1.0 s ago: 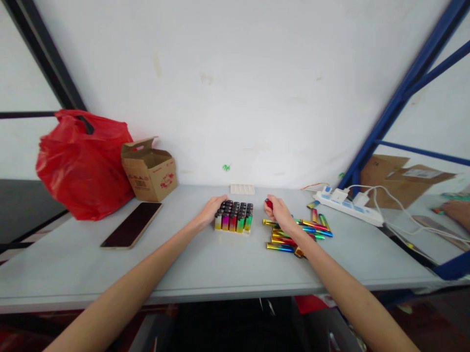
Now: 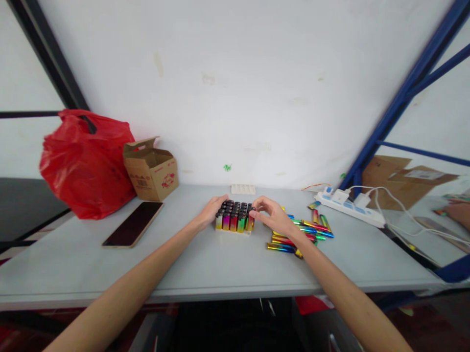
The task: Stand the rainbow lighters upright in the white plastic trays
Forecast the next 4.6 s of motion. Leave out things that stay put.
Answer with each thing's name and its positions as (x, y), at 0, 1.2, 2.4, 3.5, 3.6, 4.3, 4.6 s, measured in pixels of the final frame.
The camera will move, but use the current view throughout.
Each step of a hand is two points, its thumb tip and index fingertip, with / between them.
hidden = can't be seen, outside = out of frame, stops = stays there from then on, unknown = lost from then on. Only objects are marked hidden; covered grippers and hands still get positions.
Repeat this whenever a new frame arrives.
white plastic tray full of lighters: (235, 222) (235, 222) (241, 197) stops
white plastic slotted tray: (243, 190) (243, 190) (237, 228) (254, 225) stops
red rainbow lighter: (251, 221) (249, 225) (253, 198) stops
gold rainbow lighter: hidden hidden (279, 208) (268, 190) (268, 195) (258, 203) (249, 210)
left hand: (231, 196)/(230, 208) (227, 187)/(234, 198) (240, 196)/(230, 177) (242, 241)/(239, 222) (242, 242)/(240, 221) (239, 241)/(238, 222) (238, 241)/(240, 221)
right hand: (250, 214)/(253, 211) (258, 198)/(256, 199) (251, 236)/(247, 236) (264, 180)/(263, 188) (264, 179)/(265, 195) (254, 192)/(250, 201) (242, 205)/(242, 203)

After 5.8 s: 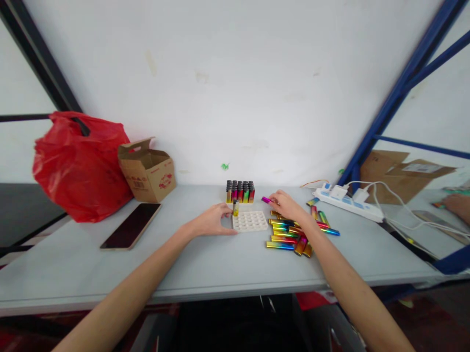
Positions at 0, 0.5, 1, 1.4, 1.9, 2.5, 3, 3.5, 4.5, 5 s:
magenta rainbow lighter: (268, 200) (266, 193) (263, 202) (253, 203) (241, 212) (239, 212) stops
blue rainbow lighter: (284, 213) (284, 213) (284, 213) (284, 213) (284, 213) (278, 212) (271, 199) (261, 203) (252, 208) (242, 215)
right hand: (269, 203)/(268, 202) (260, 191)/(260, 194) (255, 200)/(264, 209) (246, 202)/(253, 211) (240, 211)/(244, 216) (271, 208)/(268, 207) (268, 196)/(264, 197) (256, 197)/(259, 206) (245, 206)/(250, 214) (239, 214)/(240, 215)

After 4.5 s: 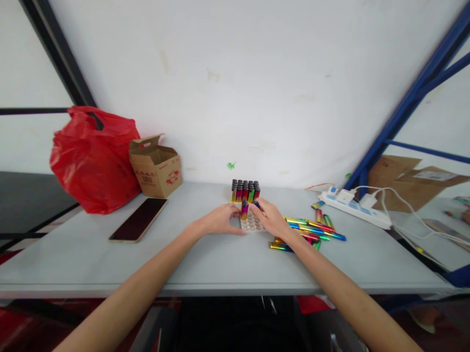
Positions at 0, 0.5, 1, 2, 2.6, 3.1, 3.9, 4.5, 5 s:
blue rainbow lighter: (258, 207) (248, 214) (246, 213) (246, 213) (246, 213) (246, 213) (245, 211) hidden hidden
blue rainbow lighter: hidden hidden (319, 205) (285, 202) (274, 204) (264, 207) (248, 217) stops
right hand: (250, 205)/(254, 214) (244, 214)/(245, 214) (264, 198)/(266, 200) (278, 200)/(278, 193) (269, 193)/(274, 208) (260, 200)/(257, 205) (245, 218)/(247, 215) (292, 214)/(292, 215) (291, 223)/(290, 220)

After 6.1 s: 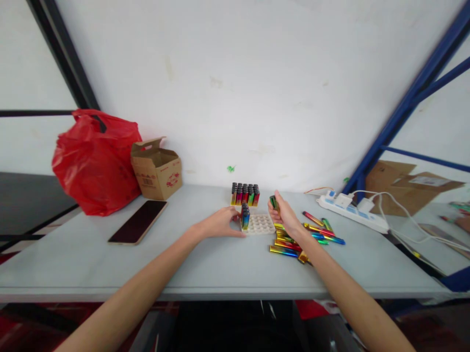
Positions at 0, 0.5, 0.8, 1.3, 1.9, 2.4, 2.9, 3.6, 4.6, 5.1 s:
green rainbow lighter: (274, 203) (271, 205) (258, 211) (246, 223) (246, 224) (243, 223) stops
red rainbow lighter: (312, 218) (312, 218) (312, 218) (312, 218) (304, 208) (298, 200) (265, 201) (259, 209) (251, 212) (251, 211)
gold rainbow lighter: hidden hidden hidden hidden hidden hidden hidden hidden (289, 222) (285, 202)
right hand: (272, 192)/(272, 209) (269, 193)/(268, 211) (251, 211)/(254, 215) (247, 222)/(248, 223) (284, 203)/(284, 208) (292, 202)/(293, 206) (255, 194)/(264, 209) (253, 203)/(259, 213) (283, 216)/(281, 215) (284, 205)/(284, 202)

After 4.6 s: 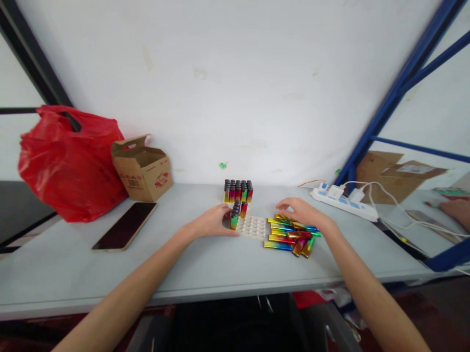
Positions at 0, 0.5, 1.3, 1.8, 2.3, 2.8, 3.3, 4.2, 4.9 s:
gold rainbow lighter: (283, 217) (278, 197) (261, 197) (257, 202) (244, 213) (242, 212) stops
magenta rainbow lighter: (299, 247) (299, 247) (299, 247) (299, 247) (299, 247) (299, 247) (294, 244) (287, 234) (286, 236)
green rainbow lighter: (308, 247) (308, 247) (308, 247) (308, 247) (308, 247) (308, 247) (304, 242) (297, 232) (300, 229)
red rainbow lighter: hidden hidden hidden hidden hidden hidden (278, 234) (271, 222) (271, 221)
right hand: (277, 211)/(276, 210) (278, 200)/(277, 197) (253, 193)/(260, 206) (252, 196)/(257, 206) (243, 210)/(249, 216) (263, 203)/(264, 207) (284, 232)/(280, 218) (273, 218)/(277, 201) (298, 197)/(293, 191)

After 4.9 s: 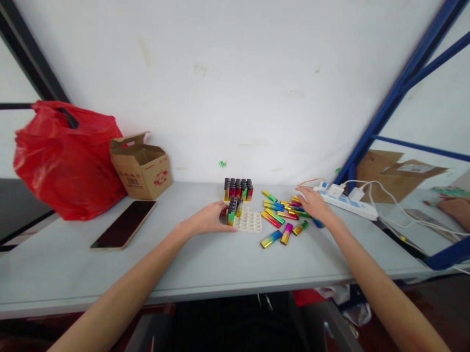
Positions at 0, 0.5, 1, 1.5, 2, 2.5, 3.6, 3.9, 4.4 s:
blue rainbow lighter: hidden hidden (280, 204) (266, 191) (264, 200) (253, 202) (242, 209) stops
right hand: (298, 196)/(293, 189) (292, 196)/(290, 196) (279, 203)/(277, 201) (268, 181)/(265, 183) (255, 197)/(263, 208) (249, 200)/(253, 209) (240, 217)/(246, 218) (267, 196)/(266, 200) (295, 199)/(295, 201)

